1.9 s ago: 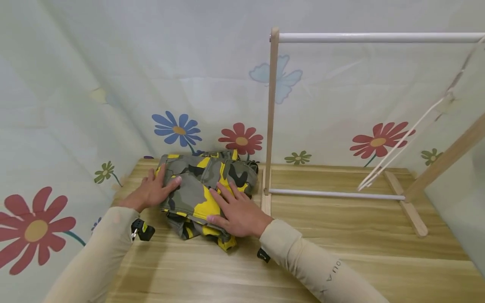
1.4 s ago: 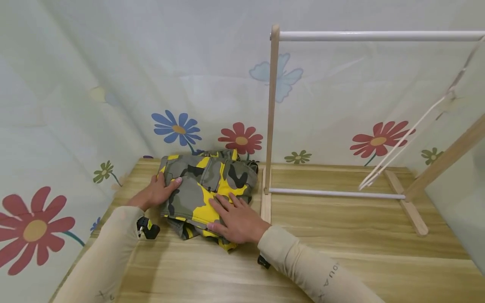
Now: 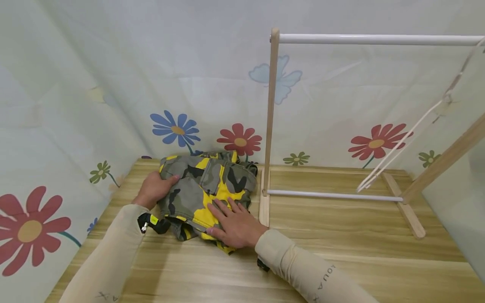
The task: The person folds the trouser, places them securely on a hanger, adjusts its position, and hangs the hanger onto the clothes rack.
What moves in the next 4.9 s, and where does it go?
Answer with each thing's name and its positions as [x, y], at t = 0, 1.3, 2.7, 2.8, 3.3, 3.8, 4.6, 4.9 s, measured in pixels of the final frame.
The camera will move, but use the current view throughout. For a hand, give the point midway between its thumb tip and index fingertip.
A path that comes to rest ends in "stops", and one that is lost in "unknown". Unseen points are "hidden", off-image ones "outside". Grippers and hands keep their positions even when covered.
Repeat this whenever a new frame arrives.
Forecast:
yellow and grey camouflage trousers: [206, 194] [207, 194] [207, 205] [207, 205] [207, 205] [207, 206] [207, 212] [206, 215]
left hand: [169, 177] [173, 173] [176, 202] [176, 203] [173, 194] [173, 196] [174, 207] [174, 215]
right hand: [204, 215] [213, 221] [214, 224] [218, 218] [219, 215] unknown

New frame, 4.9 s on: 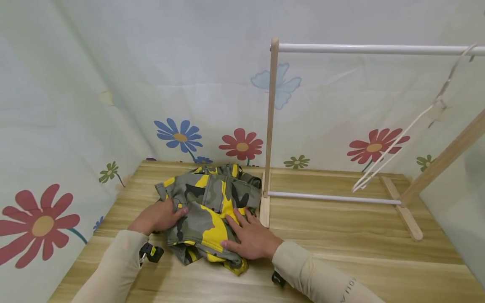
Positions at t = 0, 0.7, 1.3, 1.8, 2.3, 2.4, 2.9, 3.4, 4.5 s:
yellow and grey camouflage trousers: [208, 215] [208, 218] [208, 220] [207, 220] [207, 220] [207, 220] [207, 220] [207, 221] [210, 225]
left hand: [178, 214] [177, 211] [176, 209] [177, 209] [176, 210] [177, 211] [175, 209] [176, 210] [221, 194]

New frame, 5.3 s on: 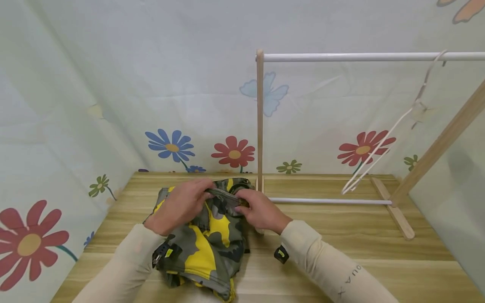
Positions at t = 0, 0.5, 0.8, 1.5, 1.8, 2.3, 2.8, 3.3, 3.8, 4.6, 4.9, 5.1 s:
yellow and grey camouflage trousers: [205, 237] [200, 237] [198, 235] [203, 239] [201, 237] [197, 233] [194, 231] [195, 229] [207, 234] stops
left hand: [209, 194] [200, 180] [192, 177] [212, 201] [209, 188] [193, 181] [181, 172] [181, 171] [202, 210] [171, 211] [161, 207] [159, 207]
right hand: [230, 206] [230, 200] [232, 200] [226, 188] [227, 185] [235, 188] [233, 186] [232, 199] [256, 178] [269, 175] stops

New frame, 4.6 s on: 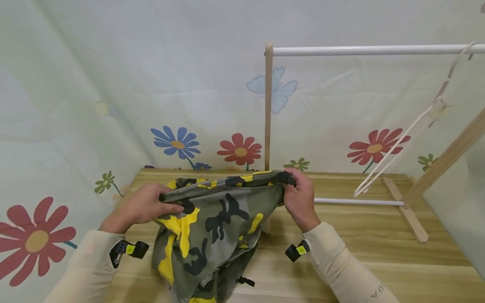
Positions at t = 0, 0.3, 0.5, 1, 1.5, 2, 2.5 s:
yellow and grey camouflage trousers: [214, 229] [212, 230] [213, 230] [218, 232] [218, 231] [223, 233] [225, 231]
left hand: [176, 210] [166, 206] [164, 206] [159, 218] [147, 210] [149, 217] [137, 207]
right hand: [276, 174] [277, 175] [279, 175] [295, 180] [301, 186] [309, 188] [319, 192]

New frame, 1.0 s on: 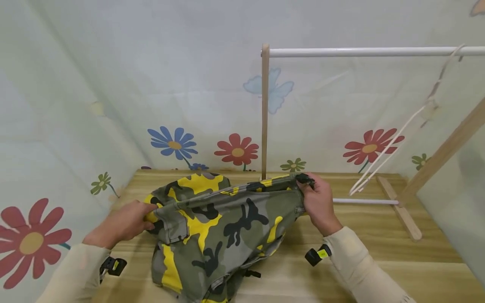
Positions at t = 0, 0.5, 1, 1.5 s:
left hand: [156, 219] [144, 211] [146, 218] [134, 207]
right hand: [292, 180] [298, 186] [305, 188] [315, 191]

